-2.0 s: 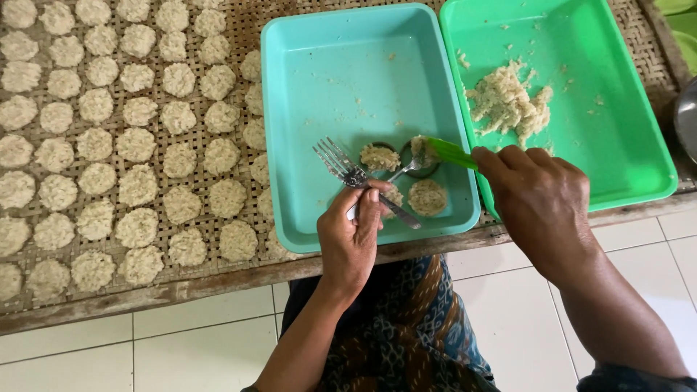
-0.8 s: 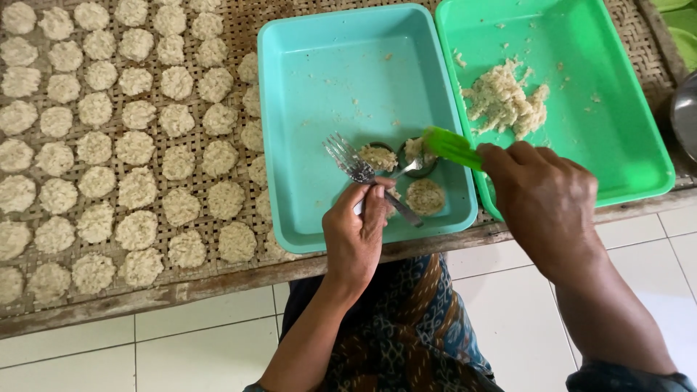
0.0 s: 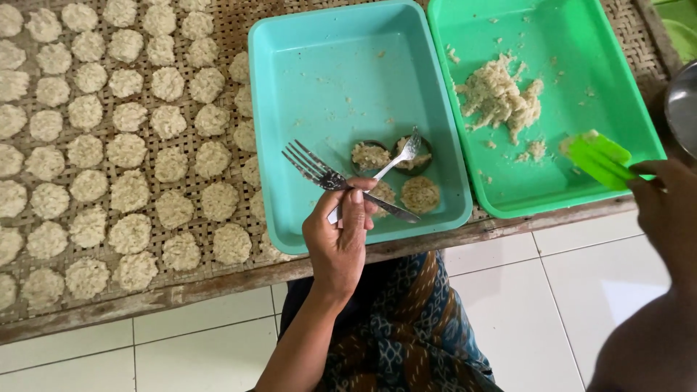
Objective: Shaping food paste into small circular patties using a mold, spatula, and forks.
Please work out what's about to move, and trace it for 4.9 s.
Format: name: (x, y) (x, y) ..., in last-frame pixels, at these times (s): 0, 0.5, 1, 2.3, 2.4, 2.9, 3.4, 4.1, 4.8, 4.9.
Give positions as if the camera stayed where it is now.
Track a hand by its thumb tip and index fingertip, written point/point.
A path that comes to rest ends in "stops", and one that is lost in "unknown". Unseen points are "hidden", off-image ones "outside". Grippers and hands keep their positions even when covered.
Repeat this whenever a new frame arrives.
green plastic spatula: (625, 176) (577, 153) (571, 154) (547, 67) (552, 68) (553, 117) stops
large metal fork: (348, 186) (354, 190) (355, 191) (348, 191) (346, 190) (335, 191) (352, 205) (505, 162) (465, 160) (462, 157)
small shiny spoon-like fork: (378, 177) (383, 182) (383, 183) (379, 178) (376, 178) (368, 170) (378, 175) (361, 201) (375, 179) (376, 178)
left hand: (363, 197)/(369, 190) (368, 201)/(375, 197) (368, 203)/(375, 199) (361, 200)/(367, 199) (359, 198)/(367, 197) (352, 199)/(360, 187) (356, 207)/(369, 194) (353, 219)/(359, 208) (377, 189)/(383, 178) (377, 189)/(383, 178)
right hand: (635, 185)/(638, 168) (587, 159)/(588, 149) (589, 163)/(584, 150) (553, 80)/(551, 58) (565, 79)/(556, 58) (538, 141)/(540, 120) (418, 209)/(414, 201) (551, 173)/(554, 158) (488, 163)/(482, 150) (478, 162)/(477, 148)

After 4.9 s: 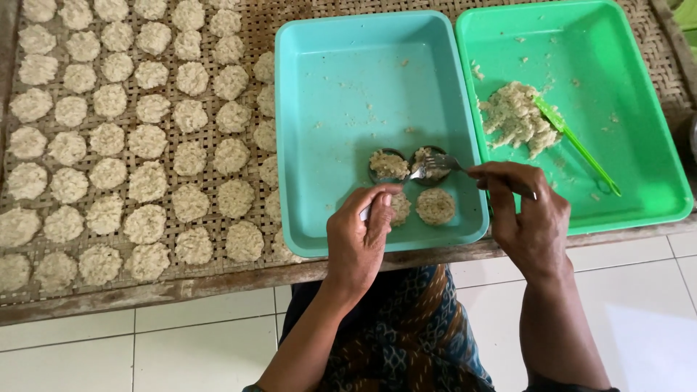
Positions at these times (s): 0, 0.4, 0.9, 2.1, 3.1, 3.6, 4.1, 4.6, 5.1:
large metal fork: (479, 174) (483, 162) (503, 176) (491, 166) (477, 167) (481, 165) (472, 164) stops
small shiny spoon-like fork: (393, 189) (394, 191) (401, 191) (411, 187) (399, 181) (389, 180) (395, 180) stops
left hand: (393, 200)/(400, 190) (392, 204)/(399, 193) (401, 201)/(407, 193) (412, 195)/(418, 187) (389, 184)/(401, 177) (376, 184)/(389, 178) (384, 183)/(397, 176) (386, 184)/(399, 177) (398, 190)/(405, 182)
right hand: (495, 181)/(495, 166) (497, 167)/(501, 156) (517, 172)/(525, 157) (504, 164)/(509, 153) (491, 171)/(480, 164) (498, 167)/(487, 166) (490, 168)/(476, 166) (482, 167)/(471, 164) (481, 171)/(479, 157)

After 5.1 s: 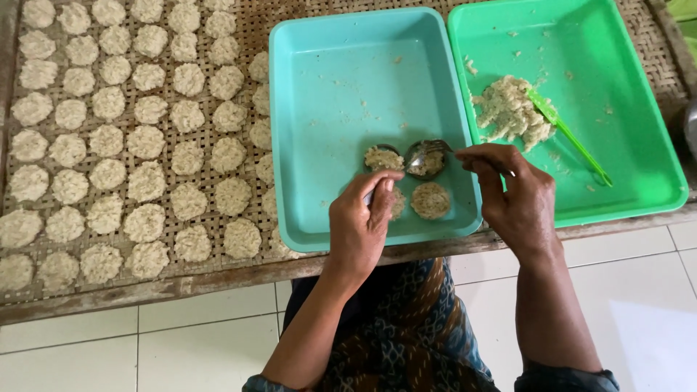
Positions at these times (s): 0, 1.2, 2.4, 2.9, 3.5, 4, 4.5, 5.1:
large metal fork: (466, 157) (465, 164) (466, 161) (464, 166) (478, 158) (488, 172) (478, 176) (474, 175)
small shiny spoon-like fork: (392, 177) (370, 189) (386, 184) (386, 180) (387, 183) (386, 185) (387, 189) (381, 189)
left hand: (394, 186)/(401, 177) (372, 197)/(376, 186) (387, 193)/(392, 184) (388, 190)/(393, 179) (389, 193)/(394, 184) (387, 195)/(392, 185) (387, 197)/(392, 189) (382, 199)/(389, 190)
right hand: (478, 165)/(475, 151) (478, 168)/(478, 153) (480, 162)/(483, 153) (477, 166)/(480, 158) (486, 153)/(490, 145) (498, 171)/(498, 164) (499, 182)/(493, 169) (496, 181)/(487, 167)

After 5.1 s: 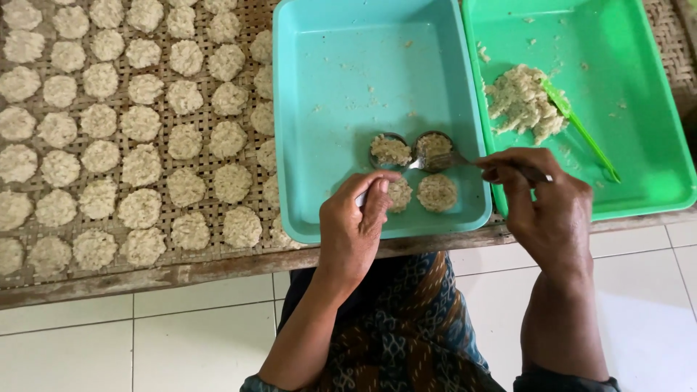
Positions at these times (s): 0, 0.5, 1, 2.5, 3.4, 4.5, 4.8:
large metal fork: (486, 166) (503, 161) (476, 154) (450, 152) (446, 170) (455, 159) (452, 154)
small shiny spoon-like fork: (390, 177) (392, 180) (342, 182) (340, 187) (343, 193) (358, 191) (347, 186)
left hand: (391, 188)/(398, 179) (391, 190)/(399, 179) (333, 196)/(341, 187) (332, 199)/(340, 189) (338, 205)/(345, 197) (348, 196)/(364, 189) (336, 194)/(352, 187)
right hand: (508, 172)/(500, 157) (518, 166)/(509, 155) (498, 152)/(500, 141) (474, 157)/(467, 148) (467, 171)/(464, 161) (474, 156)/(456, 153) (474, 154)/(457, 155)

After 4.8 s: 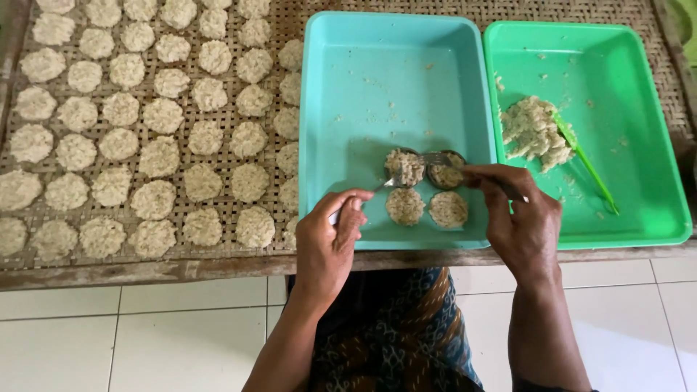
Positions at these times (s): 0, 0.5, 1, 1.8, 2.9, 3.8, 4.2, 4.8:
large metal fork: (470, 173) (461, 166) (448, 155) (444, 155) (441, 163) (429, 158) (452, 163) (457, 159)
small shiny spoon-like fork: (369, 194) (356, 183) (343, 183) (341, 185) (344, 184) (340, 185) (344, 187) (369, 191)
left hand: (358, 200)/(373, 195) (341, 189)/(355, 179) (328, 193)/(343, 185) (326, 194)/(342, 184) (336, 196)/(347, 191) (327, 195)/(341, 185) (339, 199)/(348, 193) (373, 198)/(380, 188)
right hand: (491, 175)/(475, 174) (480, 171)/(466, 168) (465, 155)/(449, 152) (461, 156)/(444, 155) (465, 176)/(446, 156) (441, 161)/(425, 159) (473, 164)/(468, 153) (473, 159)/(471, 151)

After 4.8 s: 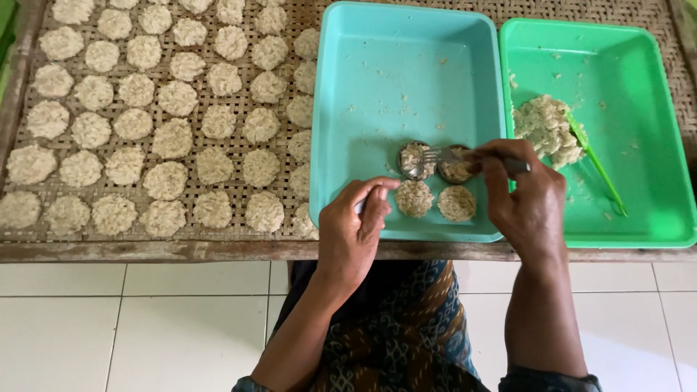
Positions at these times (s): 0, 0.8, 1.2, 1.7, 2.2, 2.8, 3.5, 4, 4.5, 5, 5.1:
large metal fork: (473, 158) (470, 152) (480, 155) (478, 151) (476, 153) (464, 159) (463, 163) (487, 169) (483, 161) (471, 169) (468, 167)
small shiny spoon-like fork: (386, 186) (391, 172) (381, 171) (378, 170) (381, 168) (372, 168) (366, 171) (368, 174) (392, 188) (377, 190) (376, 190)
left hand: (390, 193)/(396, 183) (384, 178)/(398, 173) (375, 177)/(386, 167) (373, 173)/(383, 170) (378, 171)/(390, 167) (359, 178)/(372, 170) (352, 180)/(365, 172) (362, 183)/(369, 177) (394, 198)/(398, 189) (367, 191)/(378, 188) (367, 189)/(380, 187)
right hand: (489, 159)/(487, 151) (478, 156)/(466, 150) (494, 157)/(483, 154) (495, 153)/(481, 151) (489, 154)/(474, 152) (477, 165)/(465, 161) (474, 168)/(460, 163) (505, 174)/(496, 166) (503, 167)/(497, 154) (491, 165)/(481, 165) (484, 165)/(476, 162)

